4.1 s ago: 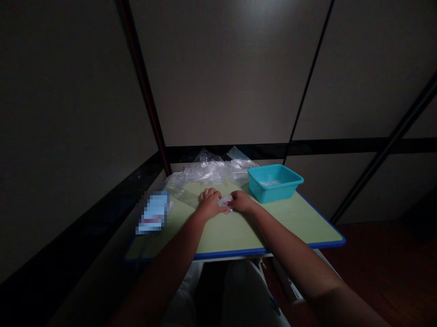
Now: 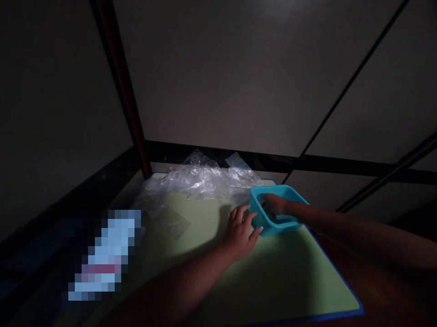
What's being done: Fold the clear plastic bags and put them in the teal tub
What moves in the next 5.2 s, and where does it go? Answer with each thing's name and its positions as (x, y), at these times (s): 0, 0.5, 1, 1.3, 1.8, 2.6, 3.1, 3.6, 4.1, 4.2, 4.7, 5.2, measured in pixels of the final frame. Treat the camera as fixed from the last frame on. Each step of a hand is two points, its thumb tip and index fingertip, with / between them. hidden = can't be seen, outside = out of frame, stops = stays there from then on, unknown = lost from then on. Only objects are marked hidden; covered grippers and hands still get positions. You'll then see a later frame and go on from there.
long clear plastic bag: (169, 221) (169, 221) (177, 225) (188, 236) (212, 257) (219, 256) (212, 252) (213, 249) (220, 238) (223, 237) (216, 250) (211, 261)
left hand: (260, 229)/(257, 215) (242, 234)/(234, 212) (209, 265)/(198, 239) (226, 296)/(221, 256) (259, 317)/(246, 269) (213, 295)/(221, 268) (203, 283)/(205, 252) (261, 304)/(254, 257) (234, 267)/(230, 239) (228, 262)/(225, 235) (209, 254)/(204, 226) (185, 272)/(176, 243)

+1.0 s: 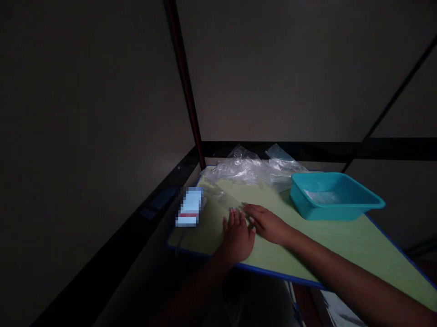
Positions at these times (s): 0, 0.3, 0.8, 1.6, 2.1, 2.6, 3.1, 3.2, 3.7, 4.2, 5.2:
long clear plastic bag: (227, 201) (236, 208) (255, 224) (262, 227) (255, 223) (256, 222) (263, 216) (265, 216) (260, 225) (255, 232) (249, 232)
left hand: (254, 230)/(244, 211) (268, 248)/(263, 221) (298, 270)/(287, 236) (257, 248)/(264, 232) (250, 238)/(250, 219) (300, 262)/(294, 229) (275, 235)/(272, 216) (270, 230)/(267, 212) (253, 223)/(248, 204) (235, 231)/(227, 211) (235, 244)/(231, 221)
right hand: (251, 221)/(242, 210) (266, 249)/(253, 228) (303, 271)/(288, 238) (299, 278)/(287, 247) (275, 250)/(272, 225) (281, 247)/(279, 222) (272, 244)/(281, 220) (272, 245)/(281, 219) (275, 250)/(279, 223) (291, 260)/(287, 231) (274, 244)/(273, 221)

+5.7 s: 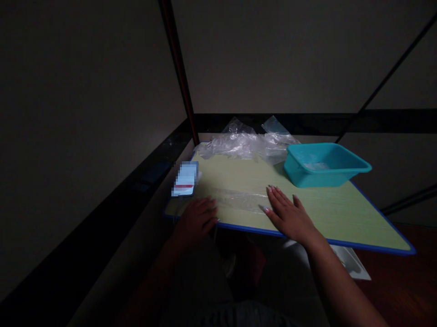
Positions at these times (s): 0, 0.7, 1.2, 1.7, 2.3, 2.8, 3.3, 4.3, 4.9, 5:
long clear plastic bag: (240, 201) (243, 201) (243, 199) (243, 202) (243, 202) (245, 202) (254, 205) (261, 208) (257, 205) (256, 205)
left hand: (215, 221)/(219, 213) (225, 204)/(226, 200) (217, 201)/(220, 187) (222, 216)/(227, 205) (220, 212)/(225, 207) (223, 213)/(228, 200) (224, 218)/(229, 205) (231, 220)/(238, 220) (232, 203)/(235, 209) (232, 203)/(233, 208)

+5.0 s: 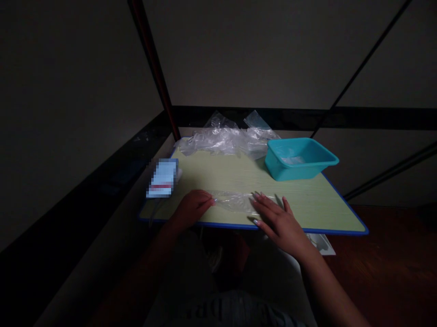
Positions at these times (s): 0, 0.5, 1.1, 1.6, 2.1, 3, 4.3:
long clear plastic bag: (238, 202) (241, 202) (243, 202) (242, 203) (245, 202) (253, 205) (252, 202)
left hand: (213, 201)/(215, 206) (217, 203)/(218, 203) (229, 196)/(229, 187) (224, 196)/(225, 189) (237, 215)/(241, 195) (251, 226)/(249, 198) (248, 232)/(251, 209)
right hand: (258, 221)/(252, 201) (237, 228)/(231, 202) (244, 221)/(239, 204) (245, 217)/(241, 200) (260, 218)/(257, 198) (270, 208)/(278, 199) (275, 200)/(280, 202)

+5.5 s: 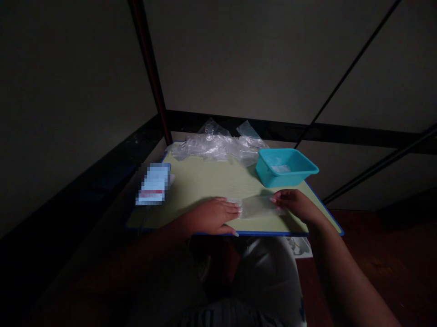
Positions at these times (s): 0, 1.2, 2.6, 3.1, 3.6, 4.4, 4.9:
long clear plastic bag: (249, 207) (231, 208) (225, 214) (227, 215) (219, 216) (223, 213) (222, 212)
left hand: (236, 235)/(244, 217) (250, 249)/(251, 218) (217, 221)/(218, 220) (219, 218)/(221, 201) (206, 210)/(210, 209) (209, 212)/(211, 199) (212, 218)/(220, 208)
right hand: (271, 200)/(274, 202) (228, 194)/(225, 191) (246, 227)/(235, 211) (244, 226)/(232, 214) (232, 236)/(225, 225) (229, 237)/(218, 222) (230, 220)/(229, 199)

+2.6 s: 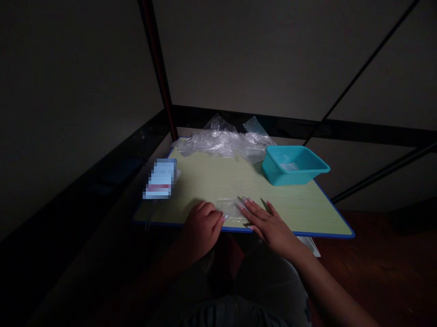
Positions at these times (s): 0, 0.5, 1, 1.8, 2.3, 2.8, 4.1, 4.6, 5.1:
left hand: (223, 218)/(225, 217) (225, 215)/(227, 198) (212, 207)/(215, 205) (215, 209)/(217, 195) (218, 214)/(225, 205) (219, 214)/(225, 199) (221, 214)/(226, 198) (221, 214)/(226, 197) (222, 216)/(229, 203)
right hand: (252, 225)/(241, 208) (250, 224)/(238, 211) (238, 233)/(231, 222) (235, 234)/(224, 219) (236, 217)/(235, 196) (225, 218)/(225, 197) (225, 216)/(227, 195) (226, 217)/(228, 194) (262, 229)/(257, 218)

